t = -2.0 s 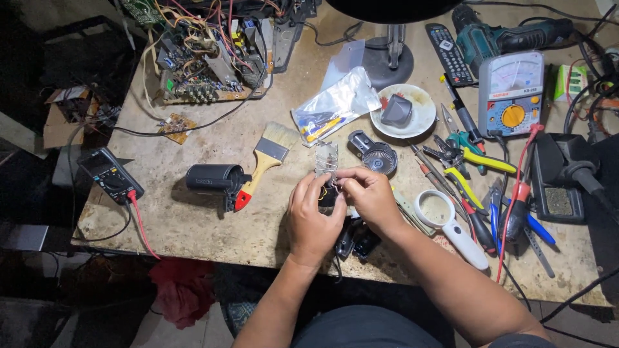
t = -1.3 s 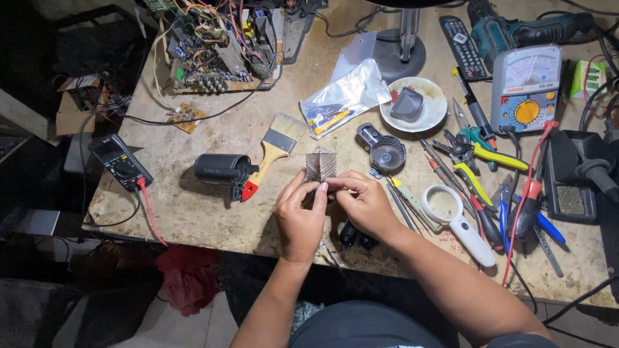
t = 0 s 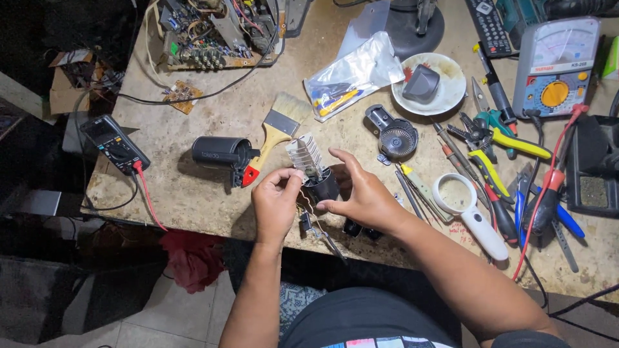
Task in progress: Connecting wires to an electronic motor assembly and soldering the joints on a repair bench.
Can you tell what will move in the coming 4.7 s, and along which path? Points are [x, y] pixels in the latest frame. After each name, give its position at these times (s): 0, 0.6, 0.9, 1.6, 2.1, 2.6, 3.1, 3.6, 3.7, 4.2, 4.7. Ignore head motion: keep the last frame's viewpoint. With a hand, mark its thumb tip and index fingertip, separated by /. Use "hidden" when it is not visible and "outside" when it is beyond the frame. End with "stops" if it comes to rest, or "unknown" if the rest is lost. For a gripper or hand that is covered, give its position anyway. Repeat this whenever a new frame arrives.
hair dryer motor and heating coil assembly with wires: [313, 171] [311, 169] [309, 167] [312, 168] [305, 170] [303, 170] [300, 171] [301, 171] [302, 171] [300, 170] [304, 174]
left hand: [301, 175]/[303, 173] [299, 173]/[300, 172] [297, 171]/[298, 170] [298, 174]/[300, 171] [286, 176]/[285, 177] [283, 176]/[282, 178] [279, 176]/[277, 181] [276, 175]/[275, 180] [277, 175]/[275, 180] [275, 173]/[273, 179] [282, 177]/[281, 179]

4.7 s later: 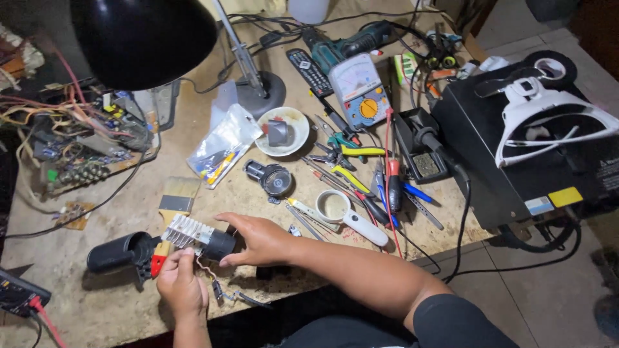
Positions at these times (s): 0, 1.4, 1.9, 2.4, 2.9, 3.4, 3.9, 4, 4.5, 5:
right hand: [223, 267]/[214, 217] [326, 126]/[308, 126] [318, 133]/[318, 137] [285, 247]/[290, 242] [298, 257]/[299, 251] [296, 261]/[296, 258] [289, 264]/[290, 257] [288, 263]/[289, 258] [283, 262]/[281, 258] [282, 260]/[281, 255]

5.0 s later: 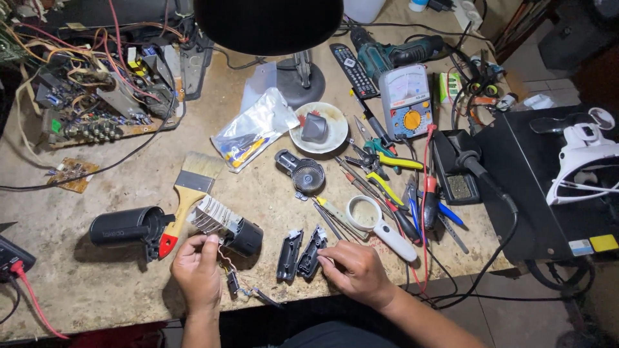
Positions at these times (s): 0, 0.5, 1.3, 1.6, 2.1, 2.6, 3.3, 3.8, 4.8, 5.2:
left hand: [213, 238]/[210, 237] [215, 236]/[213, 236] [215, 236]/[214, 235] [216, 236]/[214, 236] [214, 234]/[214, 236] [213, 235]/[215, 236] [213, 232]/[214, 234] [212, 233]/[215, 234] [225, 232]/[219, 229] [223, 232]/[218, 230]
right hand: [318, 260]/[318, 255] [317, 262]/[315, 255] [315, 264]/[313, 257] [312, 265]/[312, 258] [312, 264]/[311, 258] [312, 264]/[311, 257] [289, 255]/[284, 245] [238, 253]/[226, 215] [240, 248]/[232, 212] [241, 248]/[231, 211]

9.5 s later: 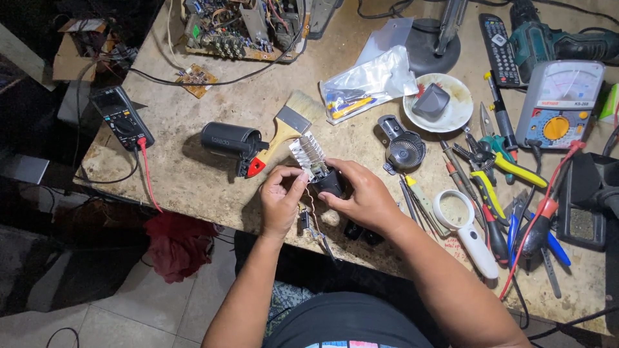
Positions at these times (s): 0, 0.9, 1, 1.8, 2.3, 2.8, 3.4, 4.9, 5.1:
left hand: [309, 174]/[304, 172] [309, 178]/[305, 174] [309, 178]/[306, 174] [304, 178]/[304, 174] [307, 178]/[305, 175] [307, 178]/[306, 174] [303, 177]/[305, 174] [309, 177]/[305, 173] [297, 175]/[298, 171]

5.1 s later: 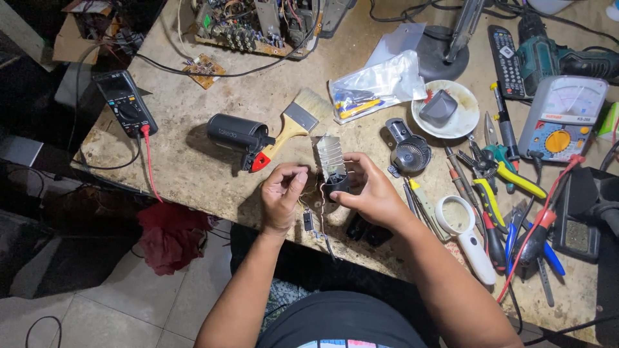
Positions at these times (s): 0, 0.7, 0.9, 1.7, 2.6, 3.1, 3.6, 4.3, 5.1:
left hand: [305, 171]/[306, 168] [318, 176]/[317, 163] [323, 178]/[320, 163] [329, 183]/[324, 172] [328, 184]/[321, 171] [327, 180]/[321, 171] [328, 180]/[321, 169] [330, 185]/[323, 167] [339, 204]/[328, 199]
right hand: [338, 195]/[343, 158] [336, 197]/[341, 156] [336, 197]/[342, 156] [342, 199]/[339, 152] [339, 202]/[341, 156] [340, 197]/[340, 179] [339, 197]/[334, 181] [341, 198]/[341, 181] [340, 200]/[343, 183]

